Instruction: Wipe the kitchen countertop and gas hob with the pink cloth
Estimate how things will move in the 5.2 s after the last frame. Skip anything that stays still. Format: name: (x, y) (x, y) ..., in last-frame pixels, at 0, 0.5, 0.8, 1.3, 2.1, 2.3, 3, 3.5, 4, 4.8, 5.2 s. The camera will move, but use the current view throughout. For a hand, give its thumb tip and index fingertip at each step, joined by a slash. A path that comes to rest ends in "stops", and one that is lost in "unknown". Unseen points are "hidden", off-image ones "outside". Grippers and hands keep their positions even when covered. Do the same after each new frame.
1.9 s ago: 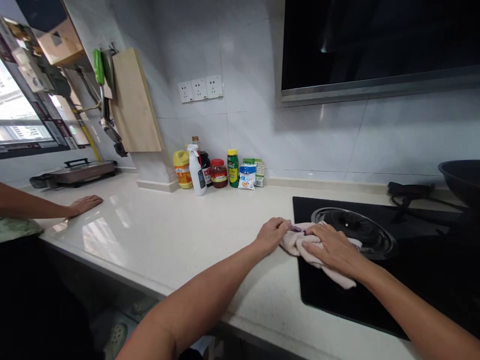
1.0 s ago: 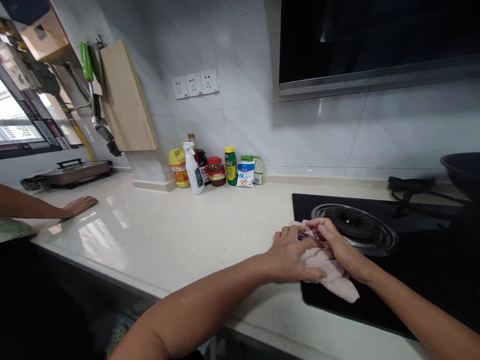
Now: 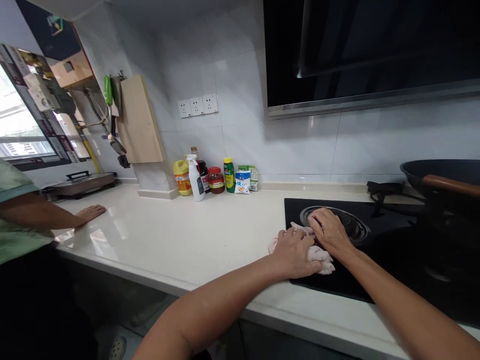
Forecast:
pink cloth: (303, 249) (308, 263) (313, 280) (311, 298) (200, 276) (190, 274) (325, 303) (470, 338) (322, 302) (290, 272) (266, 268)
left hand: (324, 269)/(314, 247) (321, 289)/(313, 262) (327, 316)/(318, 283) (323, 339)/(320, 309) (190, 297)/(201, 269) (174, 294)/(189, 267) (322, 320)/(326, 295) outside/(479, 337) (335, 336)/(333, 299) (304, 304)/(290, 252) (253, 259)/(251, 245)
right hand: (310, 219)/(309, 224) (319, 270)/(311, 256) (323, 294)/(315, 274) (324, 318)/(316, 291) (188, 313)/(202, 267) (179, 309)/(192, 267) (347, 349)/(336, 312) outside (343, 304)/(335, 309) (297, 250)/(293, 250) (248, 273)/(250, 252)

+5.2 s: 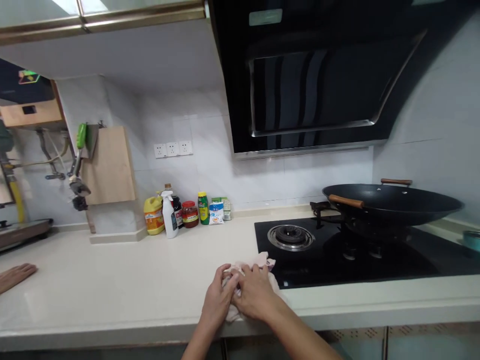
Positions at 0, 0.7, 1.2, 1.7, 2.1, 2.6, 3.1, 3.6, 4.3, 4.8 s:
pink cloth: (247, 283) (325, 271) (355, 282) (286, 276) (240, 272) (174, 302) (234, 299) (303, 302) (280, 308) (192, 315)
left hand: (236, 276)/(233, 266) (345, 299)/(319, 261) (385, 313)/(352, 267) (302, 303)/(285, 267) (240, 284)/(234, 269) (159, 327)/(164, 308) (232, 329)/(226, 305) (315, 337)/(300, 304) (262, 341)/(273, 312) (169, 344)/(179, 316)
right hand: (232, 292)/(232, 273) (319, 275)/(315, 265) (349, 277)/(342, 266) (281, 274)/(278, 268) (234, 270)/(234, 265) (160, 312)/(167, 297) (231, 310)/(229, 298) (305, 311)/(300, 301) (276, 324)/(275, 306) outside/(181, 312)

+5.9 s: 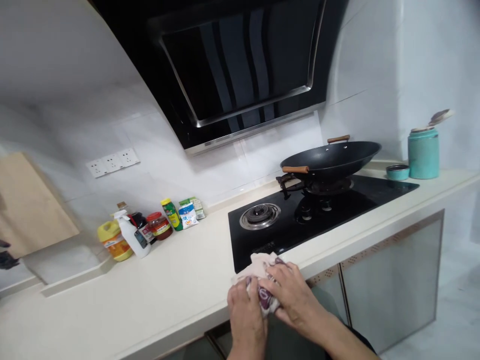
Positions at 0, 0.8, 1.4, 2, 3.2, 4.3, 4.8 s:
pink cloth: (259, 282) (290, 269) (250, 259) (251, 261) (248, 260) (311, 237) hidden
left hand: (256, 304)/(255, 279) (284, 301)/(286, 269) (248, 277)/(242, 256) (248, 283)/(240, 255) (256, 279)/(240, 255) (254, 278)/(248, 265) (254, 278)/(248, 265)
right hand: (275, 304)/(258, 283) (304, 284)/(288, 268) (257, 264)/(248, 254) (244, 267)/(244, 258) (251, 264)/(245, 255) (317, 236)/(313, 230) unknown

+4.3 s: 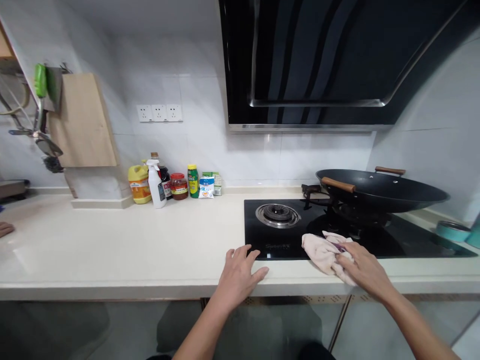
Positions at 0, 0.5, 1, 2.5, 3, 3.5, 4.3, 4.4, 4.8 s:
pink cloth: (330, 254) hidden hidden (357, 259) (369, 257) (339, 260) (287, 265) (276, 265) (284, 252)
left hand: (264, 268)/(259, 253) (263, 268)/(259, 253) (264, 266)/(259, 253) (261, 266)/(258, 253) (261, 266)/(260, 253) (262, 266)/(259, 253) (260, 263)/(259, 253) stops

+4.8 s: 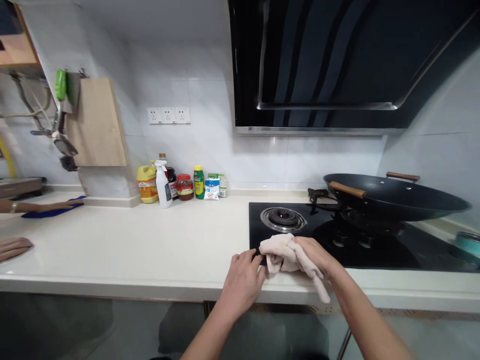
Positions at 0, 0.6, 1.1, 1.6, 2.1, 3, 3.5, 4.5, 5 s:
pink cloth: (289, 257) (285, 252) (285, 233) (237, 234) (249, 249) (250, 211) (249, 212) (247, 215) (239, 215)
left hand: (261, 267)/(263, 257) (263, 270)/(265, 258) (264, 272)/(265, 260) (265, 275)/(266, 258) (258, 261)/(254, 240) (259, 211)/(251, 205) unknown
right hand: (293, 238)/(294, 253) (278, 259)/(276, 237) (273, 230)/(279, 223) (232, 240)/(233, 230) (259, 218)/(254, 230) (264, 217)/(263, 223) (267, 216)/(266, 222) (260, 229)/(258, 224) (260, 231)/(258, 226)

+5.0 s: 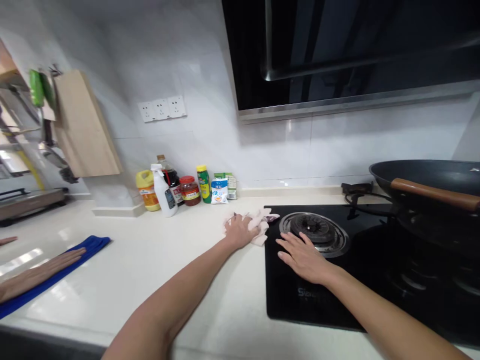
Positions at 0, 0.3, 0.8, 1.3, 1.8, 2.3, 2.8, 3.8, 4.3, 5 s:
pink cloth: (251, 226) (236, 273) (240, 287) (253, 222) (217, 222) (197, 269) (198, 281) (246, 243) (221, 299) (238, 227)
left hand: (259, 229)/(251, 219) (241, 284)/(239, 260) (245, 306)/(247, 278) (259, 224)/(253, 216) (223, 221)/(216, 215) (199, 274)/(199, 258) (198, 286)/(201, 270) (254, 248)/(248, 235) (219, 318)/(224, 290) (244, 228)/(237, 219)

